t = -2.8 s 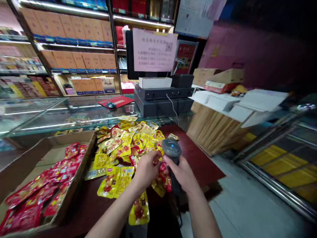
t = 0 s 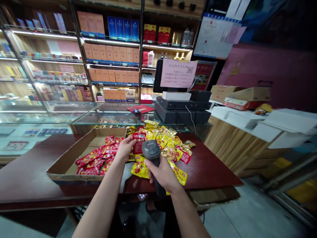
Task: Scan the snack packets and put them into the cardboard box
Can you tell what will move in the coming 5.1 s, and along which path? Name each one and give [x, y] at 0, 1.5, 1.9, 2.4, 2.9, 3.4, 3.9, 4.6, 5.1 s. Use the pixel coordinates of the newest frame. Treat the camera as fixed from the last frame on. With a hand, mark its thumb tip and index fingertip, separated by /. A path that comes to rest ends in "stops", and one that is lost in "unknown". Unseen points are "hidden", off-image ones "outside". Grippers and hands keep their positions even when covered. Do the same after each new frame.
dark gray handheld barcode scanner: [153, 159] [215, 162] [207, 160] [182, 156] [150, 162] [144, 163] [140, 159] [143, 139] [174, 143]
red snack packet: [185, 157] [188, 158] [183, 154] [162, 135] [141, 134] [137, 135] [128, 134] hidden hidden
left hand: [138, 139]/[137, 138] [187, 154]/[189, 153] [181, 149]/[182, 148] [164, 135]/[161, 135] [144, 133]/[141, 131] [139, 134]/[137, 133] [131, 132]/[129, 131] [134, 133]/[134, 134] [157, 152]/[155, 153]
right hand: [144, 160]/[148, 161] [207, 157]/[206, 162] [200, 155]/[200, 160] [174, 154]/[176, 157] [142, 163]/[145, 165] [136, 163]/[140, 167] [131, 160]/[135, 162] [137, 139]/[139, 137] [168, 142]/[170, 143]

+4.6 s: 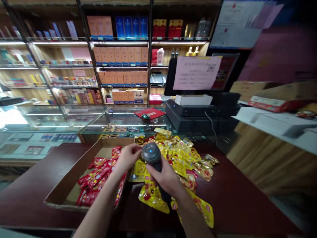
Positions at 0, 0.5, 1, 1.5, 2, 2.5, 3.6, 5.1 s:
dark gray handheld barcode scanner: [155, 163] [195, 168] [188, 168] [167, 176] [165, 187] [165, 185] [140, 179] [189, 166]
red snack packet: hidden [165, 167] [157, 151] [146, 157] [151, 150] [154, 149] hidden hidden
left hand: [143, 151]/[143, 151] [170, 171]/[168, 172] [157, 152]/[154, 152] [142, 146]/[156, 152] [152, 146]/[154, 149] [156, 148]/[153, 147] unknown
right hand: [146, 165]/[149, 160] [187, 168]/[189, 167] [180, 167]/[181, 167] [161, 177]/[161, 173] [158, 190]/[159, 186] [159, 189]/[160, 186] [133, 183]/[135, 177] [182, 164]/[182, 165]

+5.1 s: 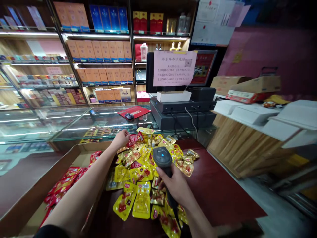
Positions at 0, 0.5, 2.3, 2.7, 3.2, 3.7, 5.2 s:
dark gray handheld barcode scanner: [164, 167] [138, 195] [132, 172] [157, 144] [152, 141] [150, 144] [140, 152]
red snack packet: [134, 140] [125, 158] [116, 146] hidden hidden hidden hidden
red snack packet: hidden hidden hidden hidden [135, 138] [127, 133] [128, 133]
left hand: [130, 136]/[130, 137] [128, 152]/[126, 147] [119, 140]/[119, 140] [113, 146]/[112, 147] [133, 138]/[134, 139] [130, 131]/[127, 131] [124, 129]/[120, 130]
right hand: [157, 167]/[159, 167] [130, 204]/[134, 196] [123, 178]/[127, 175] [149, 147]/[153, 150] [148, 142]/[149, 143] [144, 144]/[147, 146] [132, 154]/[137, 155]

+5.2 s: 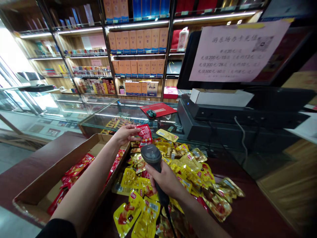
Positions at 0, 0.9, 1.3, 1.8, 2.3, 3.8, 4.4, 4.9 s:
dark gray handheld barcode scanner: [154, 165] [173, 159] [179, 158] [185, 156] [182, 155] [166, 165] [166, 166] [167, 167]
red snack packet: [145, 135] [96, 150] hidden hidden hidden hidden hidden hidden
red snack packet: [148, 174] [148, 174] [148, 174] [148, 174] [151, 176] [143, 143] [144, 143] [131, 136]
left hand: [141, 130]/[136, 129] [97, 142]/[90, 140] [141, 159]/[136, 157] [149, 172]/[151, 170] [152, 178]/[148, 173] [144, 148]/[140, 142] [146, 150]/[144, 142] [128, 144]/[127, 137]
right hand: [145, 165]/[150, 167] [162, 158]/[166, 163] [168, 156]/[170, 161] [173, 154]/[175, 161] [170, 154]/[173, 159] [155, 163]/[157, 173] stops

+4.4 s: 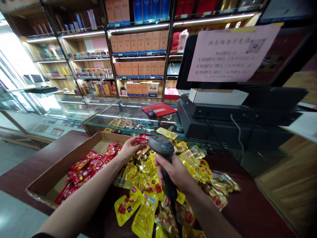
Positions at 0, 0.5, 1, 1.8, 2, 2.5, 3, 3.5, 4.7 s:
dark gray handheld barcode scanner: [164, 157] [165, 159] [171, 158] [215, 147] [217, 148] [225, 150] [210, 151] [180, 156] [154, 171]
red snack packet: [145, 139] [133, 132] hidden hidden hidden hidden hidden hidden hidden
red snack packet: [193, 196] [193, 196] [193, 196] [193, 196] [193, 196] [194, 198] [169, 153] [144, 145] [139, 139]
left hand: [146, 145]/[144, 139] [130, 140]/[128, 134] [95, 150]/[96, 143] [171, 167]/[174, 164] [184, 181]/[190, 179] [188, 203]/[190, 191] [168, 155]/[164, 160] [139, 131]/[153, 141] [141, 141]/[140, 140]
right hand: [155, 155]/[157, 165] [154, 156]/[156, 163] [161, 155]/[163, 160] [205, 144]/[201, 151] [207, 145]/[202, 152] [215, 146]/[210, 154] [199, 147]/[197, 156] [170, 154]/[173, 160] [144, 171]/[149, 172]

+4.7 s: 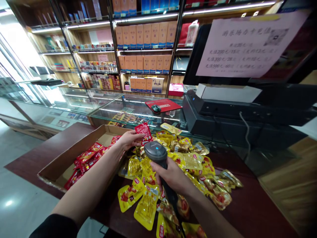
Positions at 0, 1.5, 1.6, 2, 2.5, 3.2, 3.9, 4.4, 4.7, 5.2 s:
dark gray handheld barcode scanner: [159, 163] [172, 171] [182, 180] outside outside [157, 211] [147, 177] [146, 179] [143, 179] [145, 180]
red snack packet: [179, 186] [179, 186] [179, 186] [179, 186] [179, 186] [146, 156] [139, 156] [141, 156] [141, 156] [141, 152]
left hand: [146, 135]/[145, 134] [122, 137]/[122, 133] [139, 148]/[138, 143] [189, 194]/[188, 185] [174, 187]/[178, 185] [146, 167]/[145, 159] [138, 159]/[141, 149] [141, 160]/[139, 150] [140, 160]/[139, 150] [139, 156]/[139, 146]
right hand: [150, 163]/[154, 164] [159, 169]/[165, 173] [167, 178]/[174, 181] outside outside [142, 206]/[151, 208] [136, 172]/[142, 176] [136, 175]/[141, 180] [132, 175]/[137, 183] [134, 177]/[140, 180]

